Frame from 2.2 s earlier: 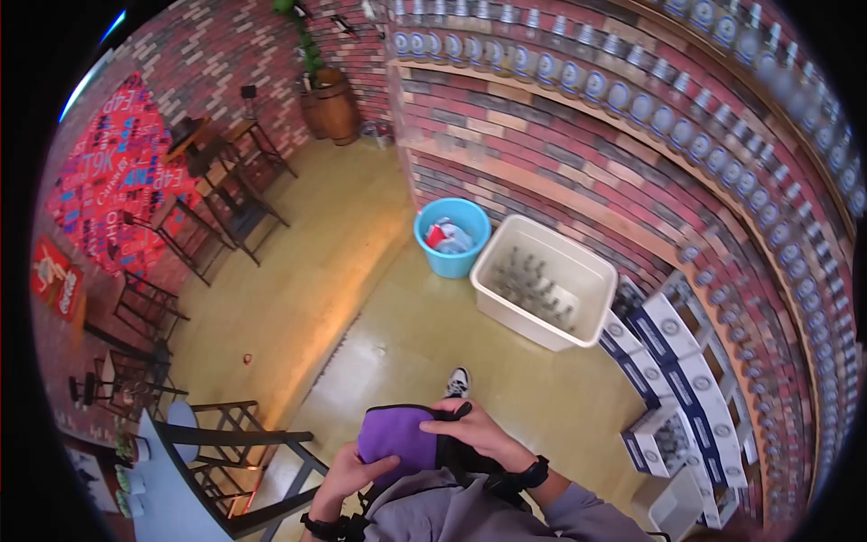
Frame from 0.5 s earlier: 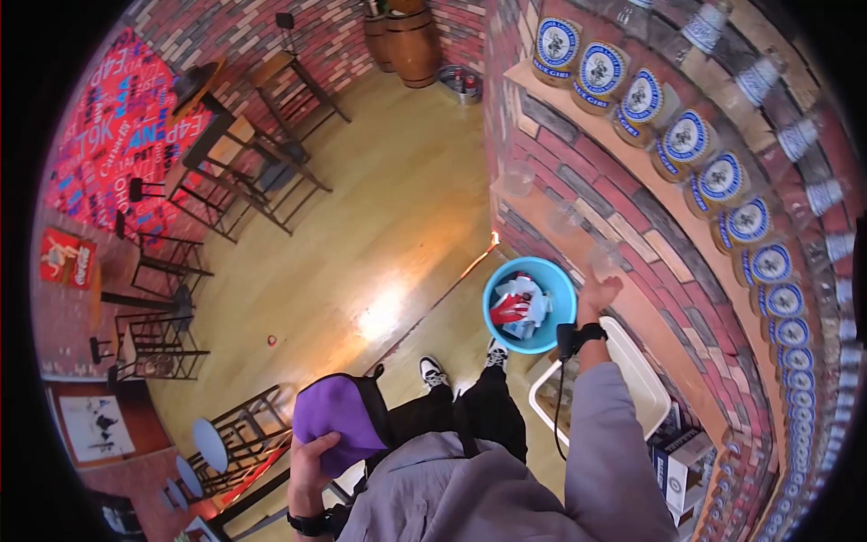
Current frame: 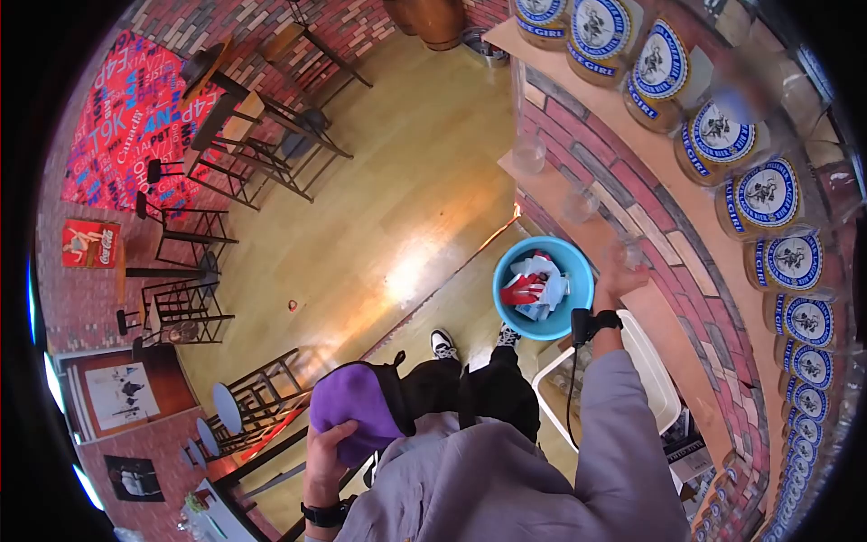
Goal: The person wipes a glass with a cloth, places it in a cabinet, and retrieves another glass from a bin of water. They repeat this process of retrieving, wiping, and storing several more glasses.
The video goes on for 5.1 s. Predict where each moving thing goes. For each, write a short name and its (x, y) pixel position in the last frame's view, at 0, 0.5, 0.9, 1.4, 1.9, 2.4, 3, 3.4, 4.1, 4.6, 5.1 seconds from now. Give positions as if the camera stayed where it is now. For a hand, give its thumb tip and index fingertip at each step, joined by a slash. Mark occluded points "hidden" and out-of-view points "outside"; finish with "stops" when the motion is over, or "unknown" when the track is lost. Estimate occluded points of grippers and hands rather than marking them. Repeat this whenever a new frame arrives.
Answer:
purple cloth with black trim: (359, 409) (372, 405) (383, 391) (338, 418) (327, 533) outside outside outside outside outside outside
clear textured glass tumbler: (630, 255) (626, 251) (558, 300) (340, 485) outside outside outside outside outside outside outside
left hand: (356, 427)/(350, 385) (370, 421)/(360, 384) (383, 402)/(383, 384) (326, 443)/(356, 428) (331, 538)/(340, 528) outside outside outside outside outside outside
right hand: (611, 244)/(641, 262) (601, 240)/(635, 246) (539, 310)/(577, 277) (364, 503)/(317, 449) outside outside outside outside outside outside outside

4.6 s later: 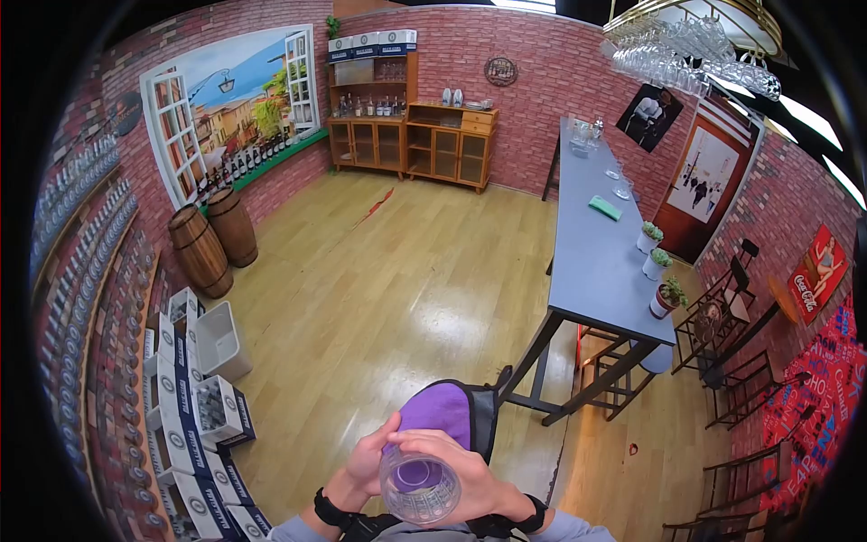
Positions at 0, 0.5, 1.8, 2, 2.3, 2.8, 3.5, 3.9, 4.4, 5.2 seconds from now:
purple cloth with black trim: (444, 416) (453, 423) (348, 242) (342, 228) (344, 192) (370, 181) (400, 141) (396, 136) (403, 120) (403, 115)
clear textured glass tumbler: (420, 485) (468, 449) (372, 232) (365, 217) (356, 177) (385, 146) (409, 123) (405, 115) (414, 101) (416, 101)
left hand: (392, 418)/(428, 435) (432, 431)/(464, 431) (349, 242)/(361, 246) (344, 227)/(353, 233) (340, 192)/(351, 197) (375, 174)/(384, 179) (403, 136)/(411, 140) (396, 133)/(403, 138) (404, 117)/(407, 122) (402, 112)/(402, 115)
right hand: (412, 517)/(405, 446) (453, 482)/(475, 413) (364, 250)/(371, 220) (358, 234)/(364, 211) (355, 199)/(356, 182) (381, 163)/(382, 155) (405, 128)/(411, 124) (404, 124)/(405, 122) (413, 112)/(412, 110) (413, 109)/(417, 108)

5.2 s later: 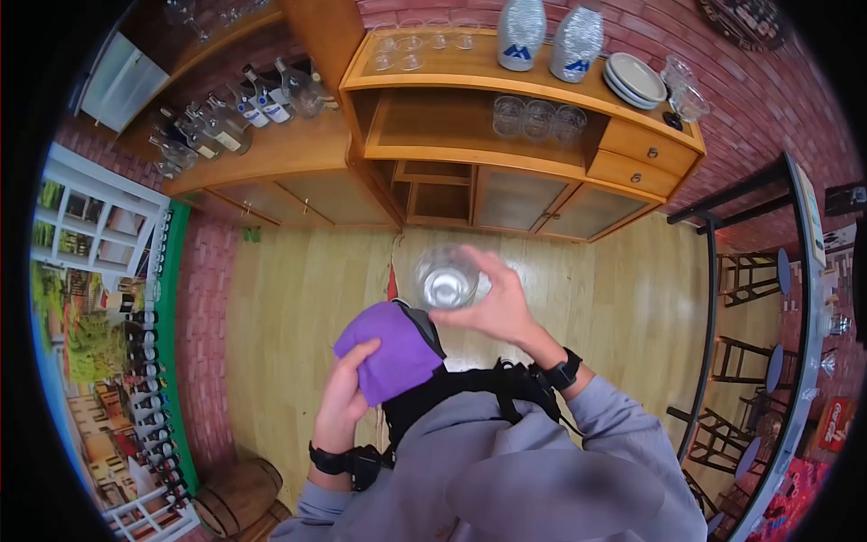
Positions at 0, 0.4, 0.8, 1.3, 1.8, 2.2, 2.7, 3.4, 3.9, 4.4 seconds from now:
purple cloth with black trim: (390, 350) (266, 278) (264, 239) (297, 173) (313, 145) (331, 143) (324, 157) (311, 171) (296, 219) (337, 432)
clear textured glass tumbler: (446, 279) (427, 151) (444, 129) (463, 115) (470, 114) (478, 111) (473, 111) (453, 100) (424, 88) hidden
left hand: (375, 341)/(380, 325) (250, 271)/(262, 265) (249, 228)/(260, 228) (286, 159)/(292, 165) (308, 129)/(313, 132) (330, 125)/(332, 129) (319, 139)/(323, 144) (301, 164)/(303, 159) (278, 217)/(301, 199) (315, 431)/(339, 428)
right hand: (437, 319)/(446, 256) (413, 164)/(437, 149) (431, 132)/(454, 129) (446, 117)/(463, 116) (453, 118)/(473, 128) (459, 113)/(473, 119) (463, 104)/(483, 105) (438, 122)/(437, 124) (316, 229)/(310, 229) (324, 447)/(345, 438)

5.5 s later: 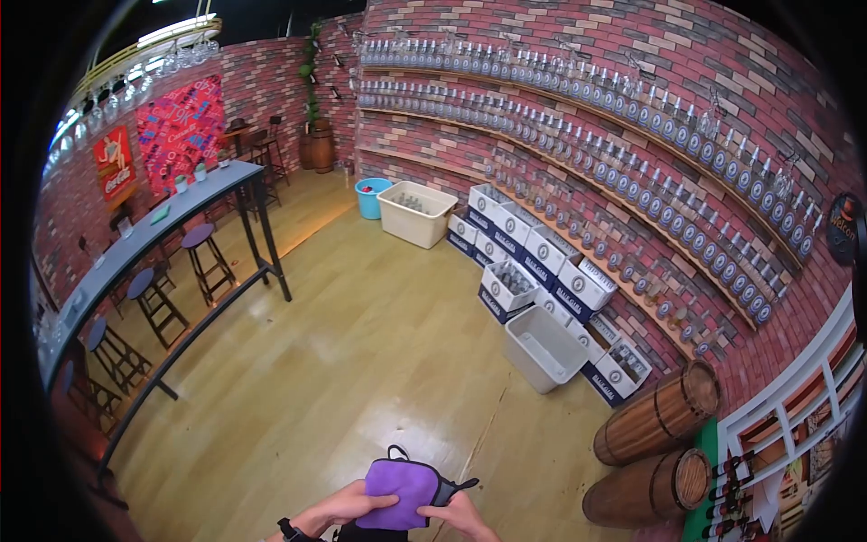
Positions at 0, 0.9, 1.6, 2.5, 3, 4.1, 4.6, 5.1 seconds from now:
purple cloth with black trim: (404, 492) (393, 280) (404, 203) (367, 154) (366, 136) (327, 134) stops
left hand: (397, 498)/(402, 491) (390, 292)/(390, 290) (404, 201)/(404, 205) (365, 153)/(365, 156) (363, 135)/(362, 139) (324, 131)/(323, 136) (325, 131)/(322, 137) (331, 130)/(329, 136)
right hand: (418, 509)/(416, 489) (404, 271)/(400, 272) (415, 203)/(408, 202) (374, 152)/(372, 157) (373, 133)/(371, 137) (368, 148)/(378, 150) stops

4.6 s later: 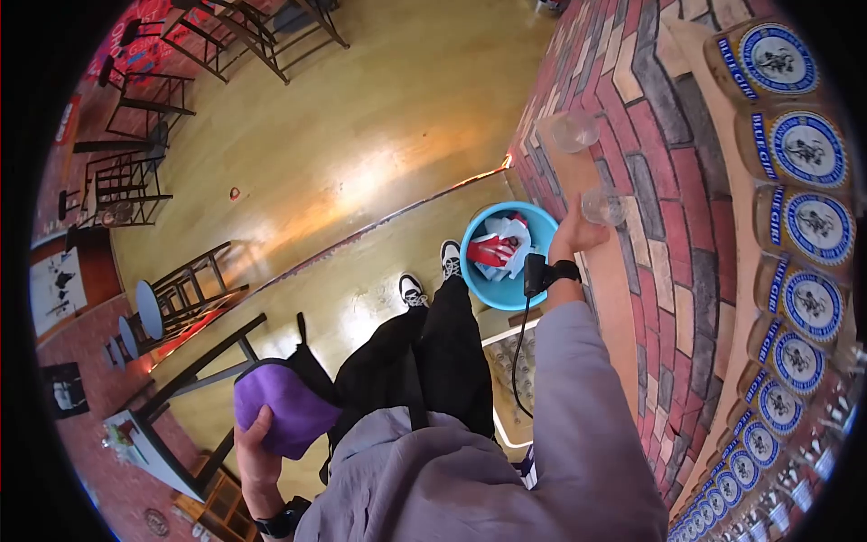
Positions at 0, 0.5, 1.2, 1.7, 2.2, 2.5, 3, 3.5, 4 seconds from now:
purple cloth with black trim: (286, 404) (324, 374) (296, 486) outside outside outside outside outside outside
clear textured glass tumbler: (601, 207) (605, 213) (311, 492) outside outside outside outside outside outside
left hand: (262, 408)/(265, 385) (301, 373)/(304, 355) (303, 500)/(311, 467) outside outside outside outside outside outside
right hand: (574, 195)/(605, 218) (589, 196)/(617, 209) (328, 510)/(275, 477) outside outside outside outside outside outside

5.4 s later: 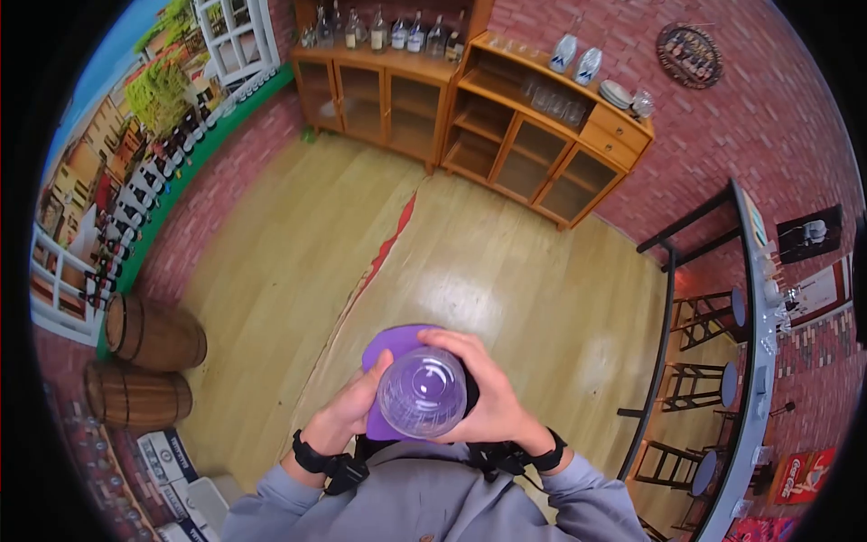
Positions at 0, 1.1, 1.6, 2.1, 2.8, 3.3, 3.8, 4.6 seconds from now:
purple cloth with black trim: (389, 363) (445, 102) (420, 68) (381, 64) (410, 63) (414, 68) (421, 63) (432, 55)
clear textured glass tumbler: (423, 392) (502, 60) (457, 25) (483, 76) (516, 92) (524, 97) (523, 96) (512, 47)
left hand: (381, 349)/(420, 351) (449, 98)/(455, 112) (425, 59)/(433, 69) (373, 55)/(377, 63) (405, 53)/(403, 64) (408, 59)/(407, 69) unknown
right hand: (427, 423)/(432, 338) (469, 110)/(486, 99) (440, 56)/(456, 51) (474, 82)/(490, 86) (509, 93)/(521, 99) (514, 95)/(532, 104) (514, 96)/(523, 106) (459, 62)/(455, 67)

